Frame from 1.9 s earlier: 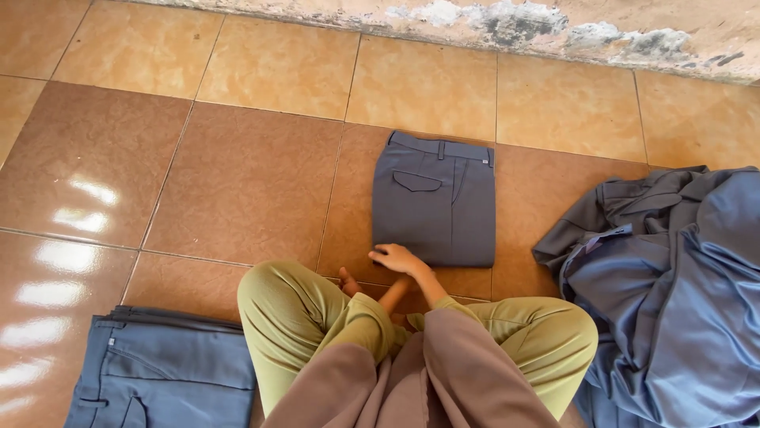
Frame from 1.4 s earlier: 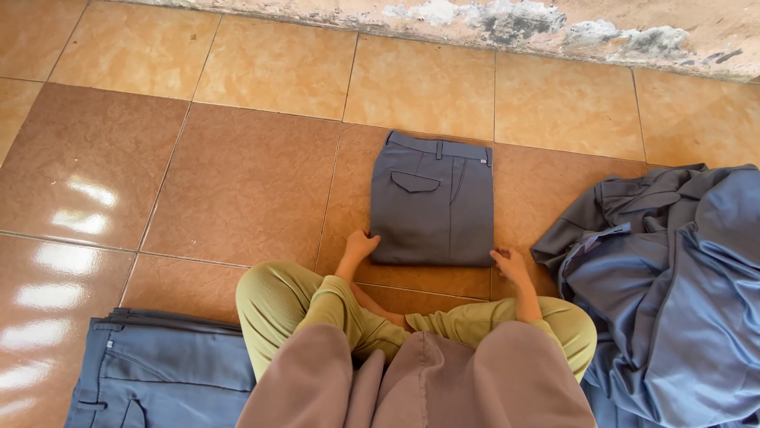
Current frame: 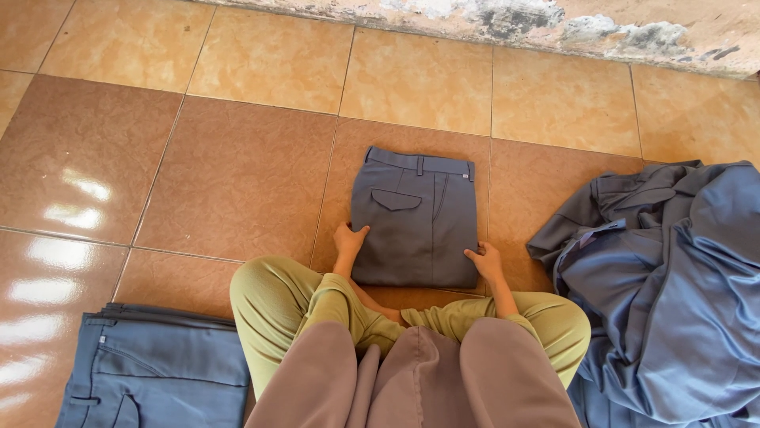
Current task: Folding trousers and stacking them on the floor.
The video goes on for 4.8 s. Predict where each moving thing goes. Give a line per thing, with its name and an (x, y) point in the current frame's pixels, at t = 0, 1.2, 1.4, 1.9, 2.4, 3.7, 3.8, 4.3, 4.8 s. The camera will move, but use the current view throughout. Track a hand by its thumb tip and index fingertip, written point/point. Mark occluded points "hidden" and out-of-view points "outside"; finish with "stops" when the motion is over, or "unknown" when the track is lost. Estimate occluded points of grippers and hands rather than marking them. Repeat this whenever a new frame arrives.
folded blue-grey trousers: (416, 220) (400, 224) (347, 232) (187, 333) (140, 417) (137, 425) (136, 425) (133, 427) outside
left hand: (367, 227)/(349, 224) (324, 219)/(330, 218) (260, 258)/(272, 249) outside/(119, 410) outside (161, 414)/(124, 426) (162, 414)/(125, 425) (162, 414)/(123, 425) (146, 360)/(89, 365)
right hand: (464, 249)/(476, 241) (465, 224)/(463, 215) (420, 226)/(416, 209) (259, 282)/(250, 268) (195, 365)/(199, 331) (176, 398)/(148, 379) (178, 398)/(148, 380) (175, 397)/(145, 380) (144, 359)/(112, 328)

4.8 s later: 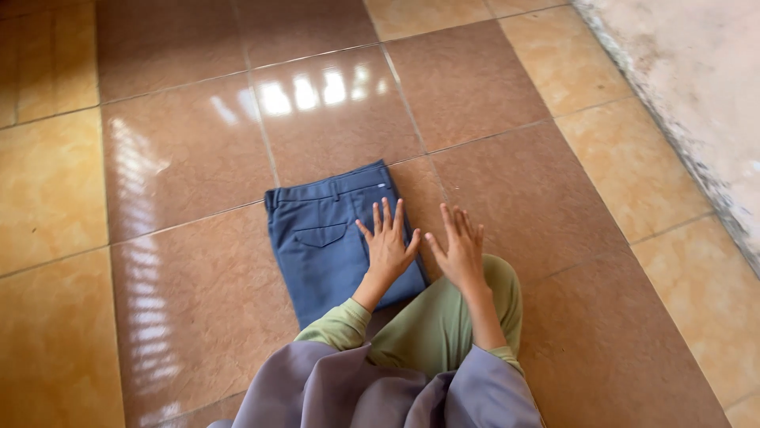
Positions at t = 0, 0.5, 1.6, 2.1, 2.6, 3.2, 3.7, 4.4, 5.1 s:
loose blue-grey trousers: outside outside outside outside outside outside outside outside (606, 396)
left hand: (418, 233)/(400, 200) (562, 274)/(557, 230) outside outside outside outside outside outside (552, 369)/(558, 331)
right hand: (428, 236)/(442, 203) (588, 297)/(628, 275) outside outside outside outside outside outside outside

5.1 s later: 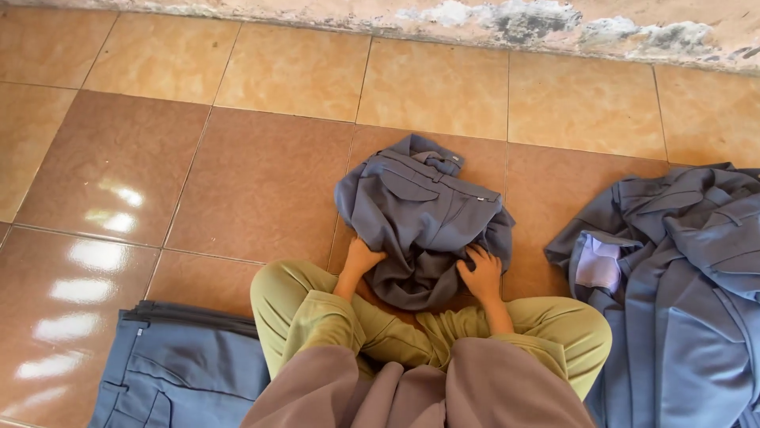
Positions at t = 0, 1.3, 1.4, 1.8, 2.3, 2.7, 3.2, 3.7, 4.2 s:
loose blue-grey trousers: (423, 224) (403, 229) (401, 230) (414, 237) (423, 240) (417, 237) (417, 230) (416, 249) (407, 250)
left hand: (387, 252)/(366, 226) (321, 220)/(297, 209) (327, 214)/(294, 206) (361, 238)/(349, 226) (370, 237)/(366, 226) (323, 201)/(322, 196) (320, 209)/(318, 201) (303, 194)/(319, 175) (306, 189)/(291, 173)
right hand: (458, 258)/(465, 248) (401, 220)/(398, 217) (418, 204)/(425, 195) (410, 217)/(430, 210) (465, 207)/(462, 215) (437, 192)/(458, 204) (481, 158)/(486, 167) (344, 222)/(337, 215) (387, 226)/(377, 222)

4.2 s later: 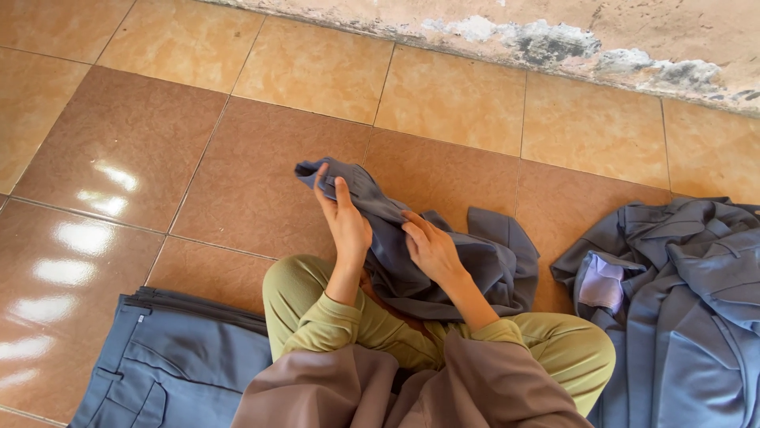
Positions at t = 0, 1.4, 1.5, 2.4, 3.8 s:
loose blue-grey trousers: (433, 252) (412, 237) (411, 235) (415, 237) (442, 202)
left hand: (336, 184)/(322, 167) (299, 151)/(274, 133) (296, 154)/(270, 140) (289, 157)/(266, 144) (396, 257)/(403, 231)
right hand: (411, 228)/(403, 222) (429, 257)/(433, 256) (460, 255)/(465, 254) (479, 263)/(483, 267) (464, 250)/(467, 251)

